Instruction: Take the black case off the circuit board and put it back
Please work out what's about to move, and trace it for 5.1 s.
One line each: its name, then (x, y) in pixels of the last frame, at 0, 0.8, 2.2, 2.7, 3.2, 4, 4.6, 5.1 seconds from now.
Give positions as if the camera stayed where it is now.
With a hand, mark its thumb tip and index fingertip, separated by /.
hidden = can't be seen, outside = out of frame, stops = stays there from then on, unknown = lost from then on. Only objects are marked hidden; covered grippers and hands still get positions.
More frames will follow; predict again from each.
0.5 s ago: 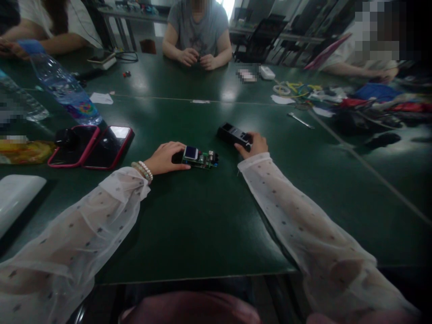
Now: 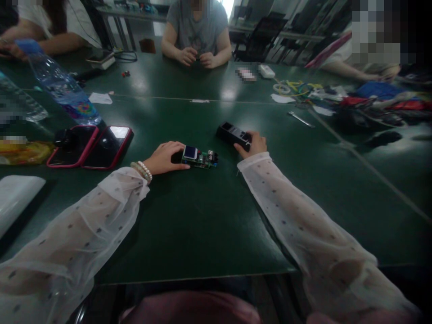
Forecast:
black plastic case: (234, 137) (232, 139) (202, 157) (202, 157) (202, 157) (202, 157) (202, 157) (204, 154)
right hand: (235, 146)/(246, 133) (233, 147)/(240, 133) (207, 170)/(209, 150) (207, 170)/(209, 150) (207, 170)/(209, 150) (207, 170)/(209, 150) (206, 172)/(208, 150) (209, 166)/(212, 146)

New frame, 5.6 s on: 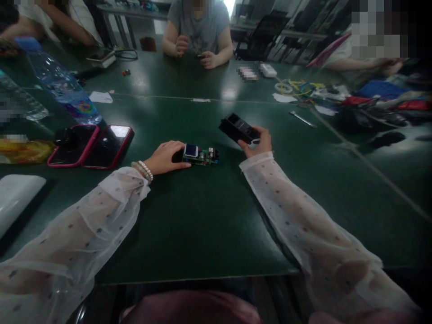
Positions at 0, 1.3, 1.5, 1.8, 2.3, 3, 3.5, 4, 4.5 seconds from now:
black plastic case: (239, 131) (234, 137) (222, 136) (208, 147) (208, 151) (202, 157) stops
right hand: (239, 143)/(251, 126) (232, 148)/(243, 133) (226, 151)/(235, 132) (216, 162)/(222, 139) (213, 165)/(215, 144) (209, 171)/(208, 151) stops

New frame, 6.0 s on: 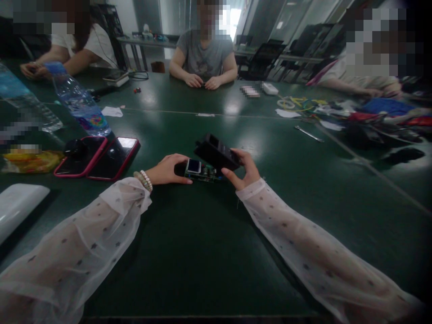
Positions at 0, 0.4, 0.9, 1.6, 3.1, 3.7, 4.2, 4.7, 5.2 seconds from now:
black plastic case: (217, 153) (244, 142) (241, 149) (241, 150) (204, 170) stops
left hand: (191, 183)/(193, 164) (191, 182)/(192, 164) (192, 181)/(193, 164) (191, 182)/(192, 163) (193, 180)/(190, 162) (193, 179)/(189, 161) (192, 180)/(192, 161) (193, 166)/(197, 163) (193, 170)/(197, 163)
right hand: (223, 169)/(231, 150) (243, 155)/(256, 141) (241, 160)/(251, 146) (240, 159)/(252, 145) (212, 183)/(211, 163) (211, 184)/(211, 163) (211, 183)/(213, 163) (212, 184)/(211, 165) (214, 180)/(213, 164)

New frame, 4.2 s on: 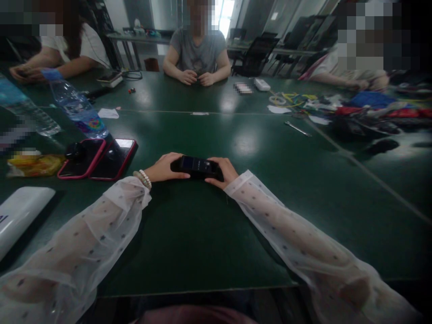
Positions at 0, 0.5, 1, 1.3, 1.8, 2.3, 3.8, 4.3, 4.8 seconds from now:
left hand: (188, 177)/(188, 159) (188, 164)/(193, 161) (188, 167)/(193, 161) (189, 168)/(193, 161) (189, 168)/(193, 162) (188, 165)/(192, 159) (188, 173)/(189, 152) stops
right hand: (207, 179)/(207, 161) (207, 180)/(206, 162) (208, 176)/(207, 162) (211, 172)/(209, 158) (212, 171)/(209, 159) (212, 171)/(209, 162) (207, 179)/(210, 159) (208, 172)/(208, 154) (207, 173)/(208, 154)

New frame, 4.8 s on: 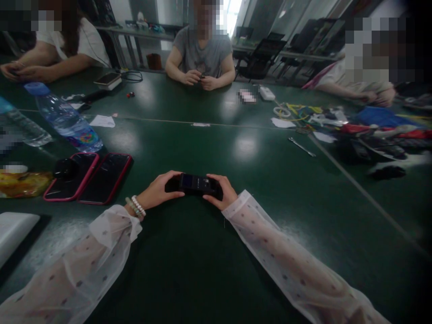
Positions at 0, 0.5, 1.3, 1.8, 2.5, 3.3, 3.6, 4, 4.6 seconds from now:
black plastic case: (198, 184) (211, 178) (234, 163) (233, 164) stops
left hand: (184, 195)/(185, 176) (183, 193)/(185, 173) (182, 191)/(185, 173) (182, 191)/(185, 173) (183, 191)/(185, 174) (169, 173)/(148, 179) (165, 175)/(146, 178) (162, 175)/(143, 177) (160, 175)/(142, 177)
right hand: (205, 197)/(206, 177) (214, 191)/(224, 173) (233, 172)/(246, 162) unknown

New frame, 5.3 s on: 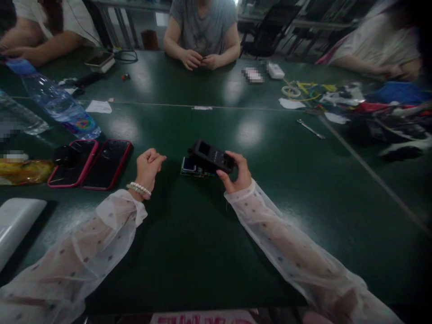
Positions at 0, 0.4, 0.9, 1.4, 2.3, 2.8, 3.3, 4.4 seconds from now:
black plastic case: (213, 157) (200, 168) stops
left hand: (168, 157)/(151, 163) (168, 156)/(151, 159) (163, 150)/(151, 154) (161, 146)/(150, 151) (167, 146)/(158, 148) (167, 158)/(171, 161) (175, 158)/(181, 152) (176, 166)/(186, 160)
right hand: (218, 172)/(227, 152) (204, 181)/(209, 156) (206, 179)/(209, 157) (187, 189)/(186, 180) (146, 186)/(147, 180) (143, 181)/(145, 173) (193, 183)/(186, 176) (206, 177)/(210, 160)

